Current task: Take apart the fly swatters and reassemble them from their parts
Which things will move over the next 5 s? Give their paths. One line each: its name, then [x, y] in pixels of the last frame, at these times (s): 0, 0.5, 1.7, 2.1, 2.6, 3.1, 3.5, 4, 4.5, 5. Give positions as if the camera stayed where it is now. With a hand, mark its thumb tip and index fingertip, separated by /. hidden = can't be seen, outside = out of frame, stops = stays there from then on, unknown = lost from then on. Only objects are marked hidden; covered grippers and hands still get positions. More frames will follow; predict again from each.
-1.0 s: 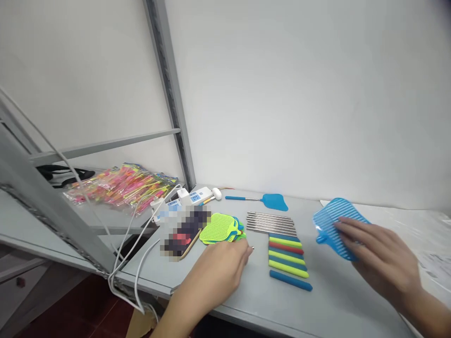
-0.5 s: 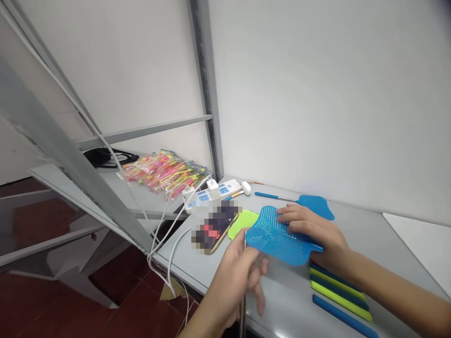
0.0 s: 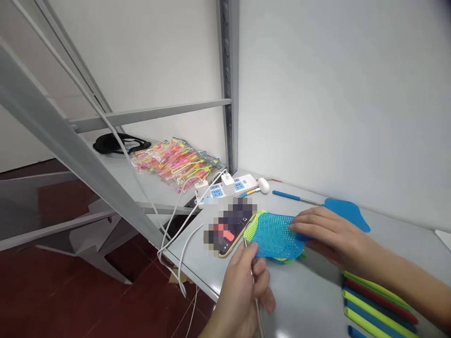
blue mesh swatter head: [278, 236] [267, 231] [268, 226] stops
metal telescopic rod: [255, 296] [247, 283] [403, 219] [349, 217] [347, 216] [347, 216] [347, 216] hidden hidden hidden
blue handle grip: [358, 333] [358, 333] [358, 333] [369, 333] [384, 332] [401, 332] [393, 307] [397, 317] [401, 328] outside
blue mesh swatter head: [347, 213] [347, 213] [347, 213] [347, 213] [347, 213] [355, 205] [383, 202] outside outside outside
metal telescopic rod: [312, 203] [312, 203] [312, 203] [312, 203] [312, 203] [307, 199] [328, 197] [402, 235] [406, 235] [400, 236]
blue handle grip: [286, 195] [286, 195] [286, 195] [286, 195] [286, 195] [288, 193] [304, 191] [366, 216] [373, 216] [368, 218]
bunch of coloured handle grips: [377, 308] [377, 308] [377, 308] [377, 308] [391, 297] [396, 291] [393, 279] [397, 284] [392, 283] [392, 283]
left hand: [258, 239]/[257, 250] [228, 242]/[244, 262] [329, 206]/[336, 208] outside [408, 334]/[420, 307] outside/[420, 289] [439, 327]/[411, 271] [438, 337]/[397, 266] [425, 321]/[388, 255] outside/[413, 280]
right hand: [305, 242]/[288, 232] [294, 243]/[275, 236] [404, 235]/[380, 235] [365, 226]/[351, 225] [354, 219]/[342, 222] [312, 200]/[313, 201] [336, 197]/[334, 199] [416, 243]/[411, 240] [422, 244]/[411, 241] [414, 245]/[405, 241]

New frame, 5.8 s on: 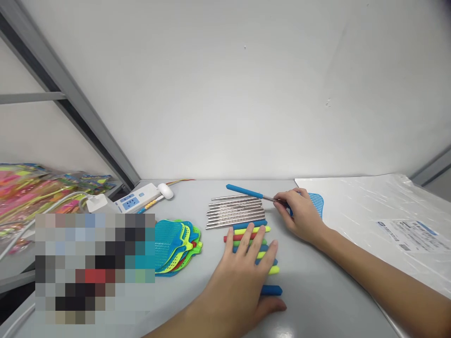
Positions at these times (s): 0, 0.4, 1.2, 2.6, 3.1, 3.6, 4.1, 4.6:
blue handle grip: [269, 291] [267, 277] [261, 266] [255, 275] stops
blue mesh swatter head: [315, 204] [315, 206] [318, 207] [323, 211] [360, 267] outside hidden [440, 276]
metal telescopic rod: [270, 199] [268, 205] [270, 204] [266, 219] [256, 327] outside [428, 268] [316, 329]
blue handle grip: [245, 191] [242, 201] [245, 199] [237, 220] [230, 331] outside outside [253, 271]
bunch of coloured handle grips: [254, 244] [256, 245] [253, 236] [249, 236] stops
left hand: [291, 308]/[280, 245] [287, 290]/[276, 240] [282, 285]/[273, 235] [203, 296]/[199, 268] [233, 337]/[213, 326] outside outside [253, 275]/[254, 270]
right hand: [277, 204]/[274, 202] [274, 209]/[272, 207] [275, 208]/[274, 204] [274, 220]/[272, 219] [265, 305]/[268, 299] outside outside/[447, 267] [346, 309]/[346, 309]

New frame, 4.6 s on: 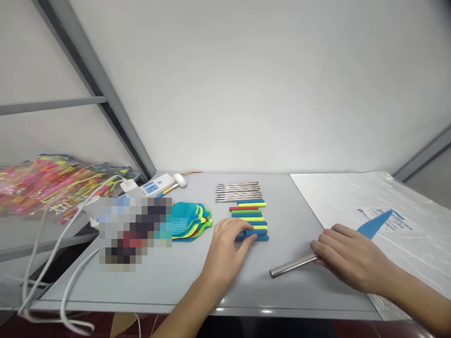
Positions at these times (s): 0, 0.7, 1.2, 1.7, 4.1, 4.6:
blue mesh swatter head: [373, 225] [365, 231] [364, 252] [316, 285] [181, 220] [181, 220]
metal telescopic rod: [295, 265] [282, 250] [270, 273] [256, 291] hidden [235, 176]
left hand: [252, 235]/[253, 233] [239, 242]/[243, 231] [260, 281]/[260, 264] [238, 301]/[232, 308] [228, 225]/[241, 248] [231, 202]/[231, 192]
right hand: [317, 255]/[317, 256] [305, 248]/[302, 246] [293, 270]/[288, 271] [307, 295]/[297, 253] [230, 224]/[211, 222] [246, 176]/[245, 179]

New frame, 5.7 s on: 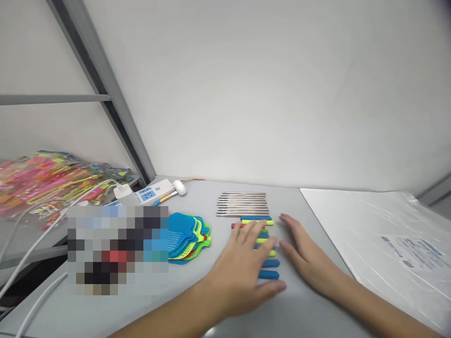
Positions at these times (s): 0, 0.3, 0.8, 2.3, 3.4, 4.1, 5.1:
blue handle grip: [270, 264] [270, 264] [260, 262] stops
left hand: [284, 287]/[278, 242] [246, 221]/[238, 206] [247, 218]/[243, 205] [240, 276]/[232, 252] [243, 280]/[234, 251] [253, 289]/[237, 251] [250, 298]/[236, 253]
right hand: [284, 240]/[281, 217] [275, 245]/[278, 216] [272, 252]/[276, 221] [262, 284]/[282, 244] [270, 288]/[281, 249] [265, 290]/[280, 248] [291, 301]/[293, 259]

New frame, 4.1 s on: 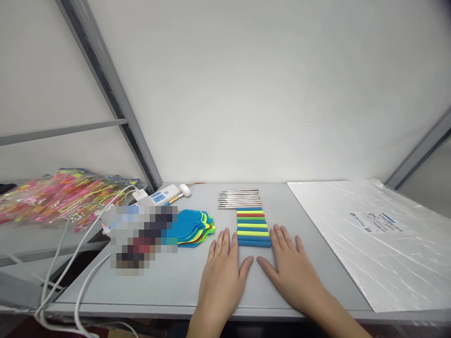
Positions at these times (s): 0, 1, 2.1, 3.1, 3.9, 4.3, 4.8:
blue handle grip: [254, 243] [254, 243] [259, 247] [241, 250] [257, 255] [256, 254] [236, 265]
metal telescopic rod: [240, 191] [240, 191] [234, 186] [271, 230] [291, 208] [281, 214] [262, 226]
left hand: [250, 257]/[237, 233] [248, 262]/[235, 234] [246, 254]/[246, 250] [238, 249]/[238, 247] [263, 254]/[265, 261] [261, 254]/[268, 252] [249, 258]/[255, 253]
right hand: [259, 257]/[270, 229] [279, 262]/[281, 236] [238, 185]/[239, 188] [270, 224]/[268, 230] [293, 195]/[285, 211] [283, 200]/[276, 216] [262, 213]/[253, 226]

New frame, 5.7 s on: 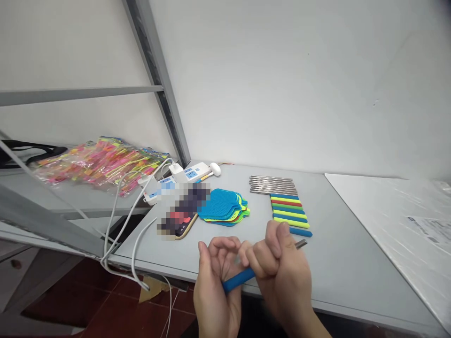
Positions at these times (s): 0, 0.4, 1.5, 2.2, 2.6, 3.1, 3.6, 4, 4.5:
blue handle grip: [238, 279] [224, 258] [212, 243] [298, 262] [295, 262] [291, 262] stops
blue mesh swatter head: [220, 204] [220, 204] [283, 202] [371, 234] stops
metal telescopic rod: [282, 254] [229, 225] [219, 215] [327, 249] stops
left hand: [205, 242]/[230, 248] [220, 250]/[224, 251] [217, 240]/[217, 234] [311, 261]/[308, 259] [309, 264]/[304, 258] stops
right hand: [287, 221]/[275, 255] [230, 201]/[215, 219] [298, 220]/[301, 214] [385, 249]/[380, 264] [382, 245]/[377, 259] stops

